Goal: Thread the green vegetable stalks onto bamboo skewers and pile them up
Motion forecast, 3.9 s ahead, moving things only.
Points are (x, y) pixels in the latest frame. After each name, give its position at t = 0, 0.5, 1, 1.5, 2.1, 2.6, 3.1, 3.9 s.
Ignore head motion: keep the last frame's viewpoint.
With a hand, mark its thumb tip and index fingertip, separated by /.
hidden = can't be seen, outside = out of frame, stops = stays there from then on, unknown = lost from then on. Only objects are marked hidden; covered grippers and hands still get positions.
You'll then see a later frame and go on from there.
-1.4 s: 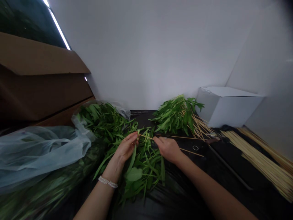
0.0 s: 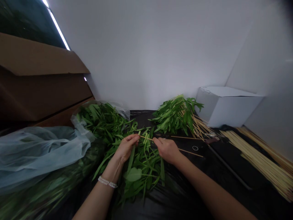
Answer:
bamboo skewer with green stalks: (170, 146) (170, 147) (170, 148) (170, 147) (170, 148) (170, 149) (174, 140) (175, 140)
green stalk with narrow leaves: (133, 153) (133, 154) (134, 155) (134, 154) (135, 155) (136, 155) (148, 142) (149, 142)
right hand: (160, 146)/(153, 140) (159, 146)/(153, 141) (158, 146)/(153, 143) (159, 145)/(153, 140) (157, 146)/(152, 142) (157, 146)/(152, 143) (164, 134)/(162, 132) (164, 136)/(160, 132)

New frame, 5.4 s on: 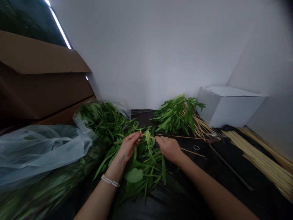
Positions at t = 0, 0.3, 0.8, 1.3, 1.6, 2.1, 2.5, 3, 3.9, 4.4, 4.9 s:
bamboo skewer with green stalks: (172, 145) (173, 145) (172, 146) (172, 147) (171, 147) (174, 141) (175, 140) (173, 141) (173, 141) (173, 141) (170, 145)
green stalk with pointed leaf: (136, 152) (135, 152) (135, 153) (136, 154) (136, 155) (141, 147) (141, 146) (139, 147) (138, 148) (138, 148) (134, 156)
left hand: (142, 134)/(141, 133) (141, 134)/(141, 132) (142, 135)/(142, 134) (143, 137)/(144, 137) (145, 137)/(144, 138) (135, 131)/(136, 131) (132, 139)/(133, 136) (137, 135)/(135, 131) (140, 140)/(137, 142) (136, 135)/(135, 132) (138, 133)/(137, 131)
right hand: (160, 143)/(155, 138) (160, 142)/(155, 138) (160, 143)/(155, 139) (160, 145)/(154, 140) (159, 145)/(154, 141) (164, 136)/(160, 133) (165, 134)/(162, 131) (163, 136)/(160, 133) (162, 137)/(159, 134) (162, 137)/(159, 134) (159, 142)/(155, 138)

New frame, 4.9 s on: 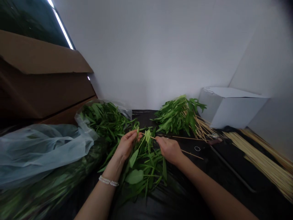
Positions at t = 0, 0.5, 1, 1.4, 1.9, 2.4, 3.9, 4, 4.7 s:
bamboo skewer with green stalks: (171, 145) (172, 146) (173, 147) (172, 148) (170, 149) (166, 147) (167, 147) (167, 147) (176, 133)
green stalk with pointed leaf: (135, 156) (135, 156) (135, 157) (134, 158) (133, 159) (132, 161) (132, 159) (132, 159) (146, 148)
leafy green stalk: (133, 147) (135, 148) (136, 148) (135, 149) (137, 150) (135, 150) (136, 149) (137, 148) (149, 133)
left hand: (139, 133)/(138, 131) (142, 134)/(141, 132) (143, 136)/(142, 133) (142, 136)/(141, 136) (144, 137)/(143, 137) (146, 139)/(145, 140) (144, 138)/(143, 136) (143, 137)/(142, 135) (135, 131)/(136, 131)
right hand: (159, 142)/(156, 139) (160, 144)/(155, 139) (161, 144)/(155, 140) (160, 145)/(155, 140) (158, 145)/(155, 143) (157, 146)/(153, 143) (157, 145)/(154, 142) (158, 144)/(154, 142) (172, 130)/(169, 130)

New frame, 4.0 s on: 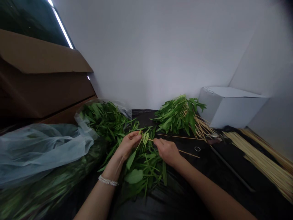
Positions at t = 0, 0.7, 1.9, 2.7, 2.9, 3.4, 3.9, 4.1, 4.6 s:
bamboo skewer with green stalks: (167, 146) (175, 133) (152, 125) (191, 109) (188, 112) stops
thin bamboo skewer: (184, 137) (184, 137) (184, 137) (184, 137) (184, 137) (185, 137) (175, 130) (173, 131) (173, 136)
green stalk with pointed leaf: (132, 158) (146, 147) (126, 149) hidden hidden hidden hidden hidden hidden
leafy green stalk: (137, 148) (148, 132) (129, 143) hidden hidden hidden hidden hidden hidden
left hand: (142, 136)/(142, 134) (135, 131)/(135, 130) (130, 129)/(129, 127) (133, 129)/(137, 127) (133, 130)/(137, 127) (136, 131)/(138, 129) (144, 142)/(146, 138) stops
right hand: (157, 144)/(154, 141) (172, 130)/(169, 129) (172, 129)/(172, 130) (194, 126)/(192, 125) (196, 125)/(197, 120) (180, 135)/(179, 137) (173, 130)/(171, 131) (170, 132)/(166, 128) (165, 135)/(164, 133)

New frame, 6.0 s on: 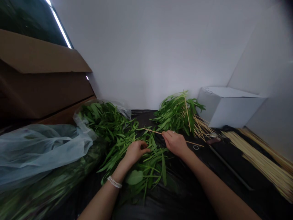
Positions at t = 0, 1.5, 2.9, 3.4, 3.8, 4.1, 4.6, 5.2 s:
thin bamboo skewer: (173, 137) (169, 140) (171, 142) (171, 142) (172, 141) (175, 140) (173, 140) (168, 141)
thin leafy green stalk: (147, 153) (136, 147) (144, 144) (142, 144) (143, 143) (145, 140) (144, 141) (140, 143)
left hand: (149, 149)/(148, 148) (138, 133)/(138, 130) (123, 127)/(140, 133) unknown
right hand: (164, 136)/(162, 135) (163, 139)/(156, 134) (162, 142)/(157, 135) (162, 141)/(157, 135) (163, 140)/(158, 135) (165, 137)/(161, 133) (164, 139)/(160, 134) (161, 141)/(156, 136)

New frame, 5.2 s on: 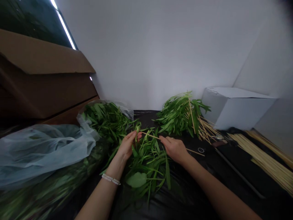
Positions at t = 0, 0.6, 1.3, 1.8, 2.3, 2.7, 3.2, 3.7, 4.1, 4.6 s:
thin bamboo skewer: (172, 143) (171, 144) (171, 146) (171, 146) (172, 147) (171, 147) (178, 135) stops
thin leafy green stalk: (143, 145) (142, 146) (142, 148) (142, 147) (142, 148) (142, 149) (168, 130) (153, 138) stops
green stalk with long leaves: (134, 149) (136, 149) (137, 150) (137, 151) (138, 151) (140, 151) (187, 128) (148, 142) stops
left hand: (139, 132)/(138, 131) (140, 134)/(140, 131) (143, 135)/(142, 131) (142, 136)/(142, 136) (143, 136)/(143, 136) (145, 137)/(145, 137) (134, 133)/(133, 134) (134, 151)/(133, 150) (142, 156)/(140, 157) (140, 153)/(137, 152)
right hand: (164, 143)/(159, 137) (164, 145)/(158, 139) (164, 146)/(158, 139) (164, 146)/(158, 139) (164, 146)/(157, 140) (163, 146)/(157, 140) (174, 134)/(170, 130) stops

